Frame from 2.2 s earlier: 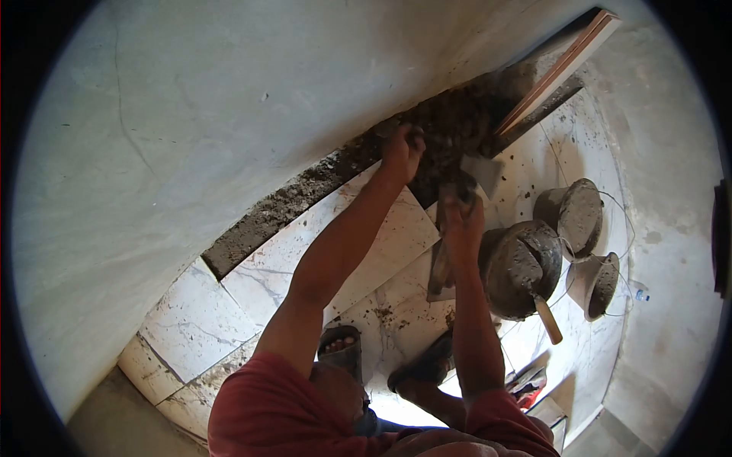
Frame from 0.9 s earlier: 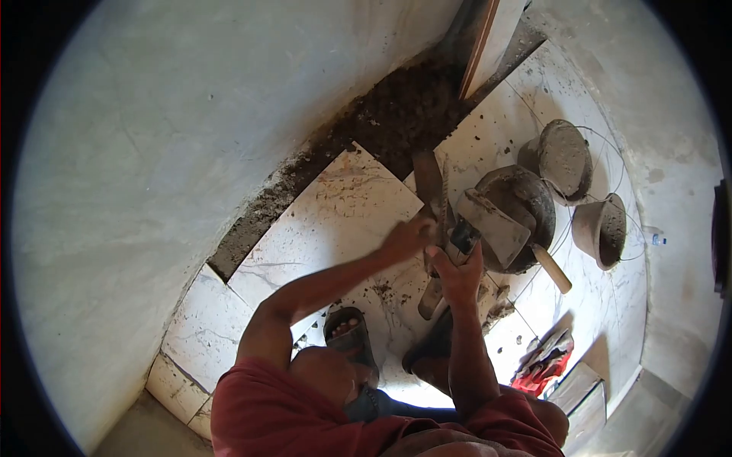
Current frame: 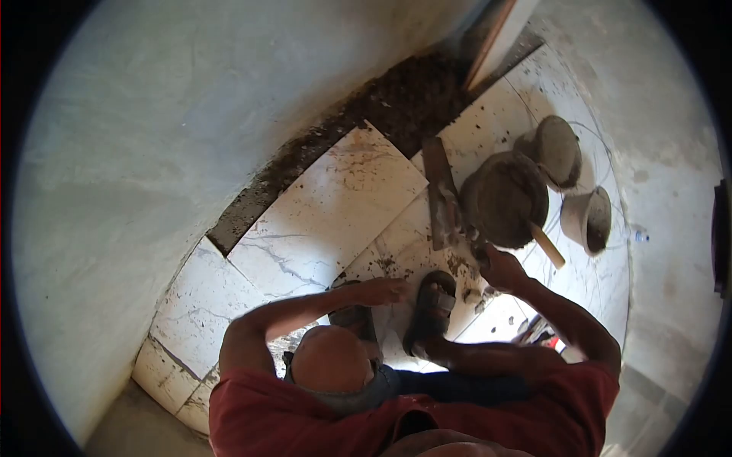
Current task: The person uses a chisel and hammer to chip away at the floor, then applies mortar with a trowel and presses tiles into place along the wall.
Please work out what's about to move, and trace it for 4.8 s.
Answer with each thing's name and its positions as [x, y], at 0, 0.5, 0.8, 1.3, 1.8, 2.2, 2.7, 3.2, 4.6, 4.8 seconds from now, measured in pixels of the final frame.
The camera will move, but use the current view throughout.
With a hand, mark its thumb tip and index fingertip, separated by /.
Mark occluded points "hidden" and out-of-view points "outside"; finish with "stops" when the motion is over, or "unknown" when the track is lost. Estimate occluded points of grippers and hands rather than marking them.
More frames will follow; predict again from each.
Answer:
hatchet-style hammer with wooden handle: [480, 254] [470, 283] stops
large white marble-pattern tile: [327, 214] [327, 214] [327, 214] [327, 214] [327, 214] [324, 220] [332, 241] [327, 243] [302, 196] [303, 199]
left hand: [404, 299]/[411, 287] [336, 297]/[341, 283] [314, 266]/[320, 257] [284, 258]/[286, 249] [287, 310]/[272, 307] [275, 295]/[268, 298] [261, 314]/[266, 316] [262, 322]/[268, 325] [256, 290]/[244, 281] [267, 294]/[251, 281]
right hand: [482, 262]/[482, 247] [477, 307]/[480, 293] [472, 314]/[476, 299] [446, 267]/[450, 247] [390, 172]/[395, 152] [394, 176]/[399, 163] [417, 220]/[424, 220] [406, 174]/[411, 176] [373, 130]/[376, 124] [373, 129]/[376, 122]

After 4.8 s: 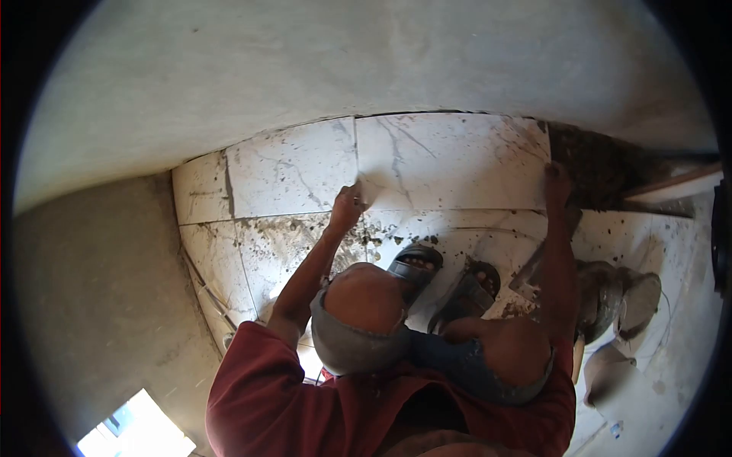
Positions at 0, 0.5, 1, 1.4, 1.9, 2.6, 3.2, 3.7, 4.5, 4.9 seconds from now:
large white marble-pattern tile: [453, 160] [460, 160] [462, 162] [459, 161] [455, 161] [453, 159] [457, 162] [459, 178] stops
left hand: [366, 202]/[361, 183] [371, 209]/[362, 178] [372, 211]/[363, 178] [373, 210]/[364, 178] [373, 211]/[365, 178] [375, 210]/[363, 175] [368, 188]/[362, 190] [358, 199]/[358, 197] [482, 241]/[493, 232] [497, 303]/[500, 294]
right hand: [547, 162]/[552, 159] [549, 172]/[552, 160] [550, 172]/[552, 163] [550, 173]/[551, 165] [541, 194]/[554, 188] [546, 185]/[553, 183] [553, 192]/[554, 191] [542, 234]/[543, 235] [498, 352]/[514, 346] [503, 349]/[509, 346]

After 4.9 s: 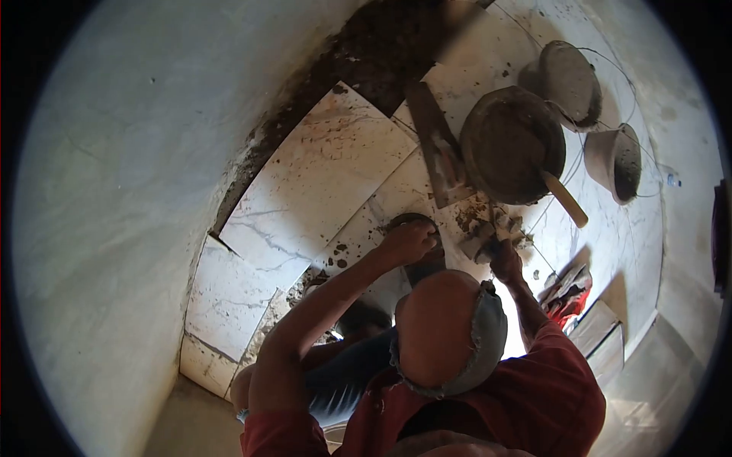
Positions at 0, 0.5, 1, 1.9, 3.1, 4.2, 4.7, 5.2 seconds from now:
hatchet-style hammer with wooden handle: [488, 249] [438, 217] [402, 181] [363, 232] [339, 156] [347, 169] [364, 245] [348, 155]
thin metal chisel: [493, 223] [408, 181] [295, 152] stops
left hand: [433, 240]/[430, 229] [415, 208]/[426, 201] [285, 136]/[302, 130] [276, 137]/[293, 132] [275, 134]/[292, 136] [276, 129]/[293, 130] stops
right hand: [497, 252]/[500, 244] [436, 233]/[438, 206] [395, 197]/[395, 181] [370, 241]/[362, 214] [346, 174]/[349, 155] [356, 200]/[361, 175] [367, 229]/[368, 201] [352, 171]/[360, 148]

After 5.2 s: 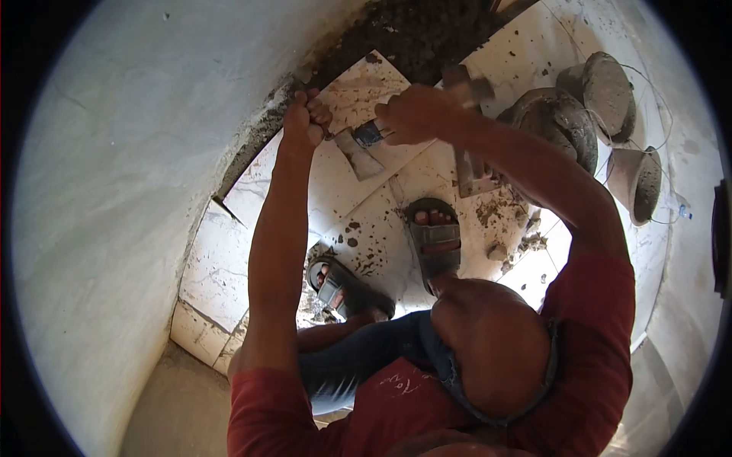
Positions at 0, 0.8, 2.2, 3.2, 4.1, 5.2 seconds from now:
hatchet-style hammer with wooden handle: [377, 128] [381, 185] [378, 217] [369, 197] [356, 169] [379, 227]
thin metal chisel: [312, 114] [318, 123] [310, 132] [305, 129] [303, 123] [323, 115]
left hand: [300, 91]/[317, 93] [301, 103]/[320, 104] [294, 99]/[311, 106] [293, 99]/[308, 108] [293, 97]/[306, 103] [314, 85]/[329, 91]
right hand: [382, 147]/[392, 123] [399, 199]/[398, 169] [393, 218]/[393, 191] [378, 193]/[385, 170] [373, 201]/[380, 171] [392, 220]/[388, 208]

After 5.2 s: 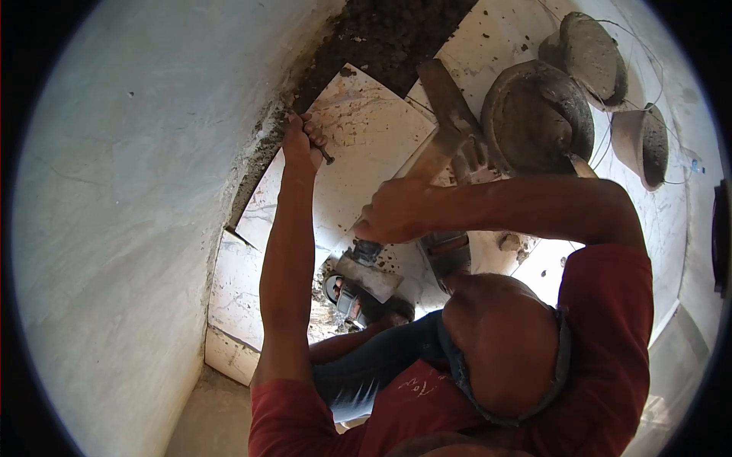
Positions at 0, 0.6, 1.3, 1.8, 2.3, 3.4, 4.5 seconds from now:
hatchet-style hammer with wooden handle: [373, 238] [393, 226] [396, 215] [373, 135] [359, 185] [462, 182] hidden
thin metal chisel: [309, 137] [315, 134] [317, 130] [317, 124] [306, 140] [392, 254] hidden
left hand: [294, 110]/[310, 113] [298, 109]/[310, 111] [298, 105]/[312, 106] [299, 108]/[310, 108] [294, 116]/[305, 118] [399, 258]/[394, 252] [338, 378]/[333, 363]
right hand: [384, 229]/[379, 217] [387, 195]/[389, 190] [397, 173]/[391, 171] [384, 148]/[383, 142] [381, 185]/[375, 171] [434, 182]/[430, 164] [295, 101]/[283, 95]

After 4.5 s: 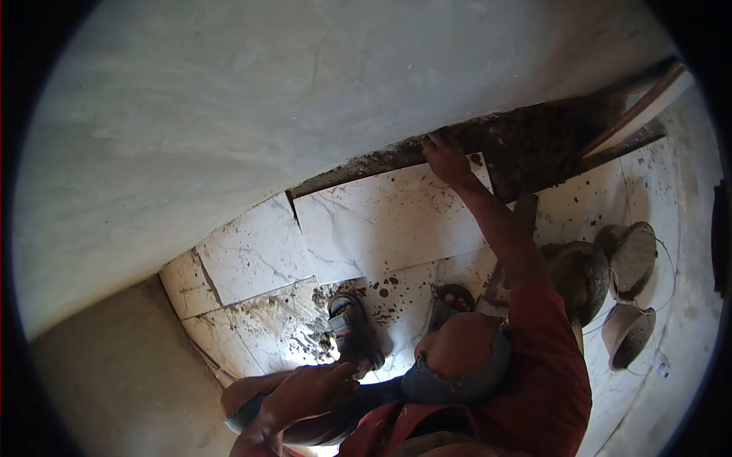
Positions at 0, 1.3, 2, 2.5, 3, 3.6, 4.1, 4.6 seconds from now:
thin metal chisel: hidden hidden hidden hidden hidden [323, 403] [393, 323] [393, 319]
right hand: [428, 149]/[424, 137] [423, 151]/[422, 146] [443, 155]/[444, 150] [504, 180]/[507, 175] [482, 154]/[479, 146] [483, 176]/[485, 177] [486, 251]/[495, 238] [485, 246]/[490, 223]

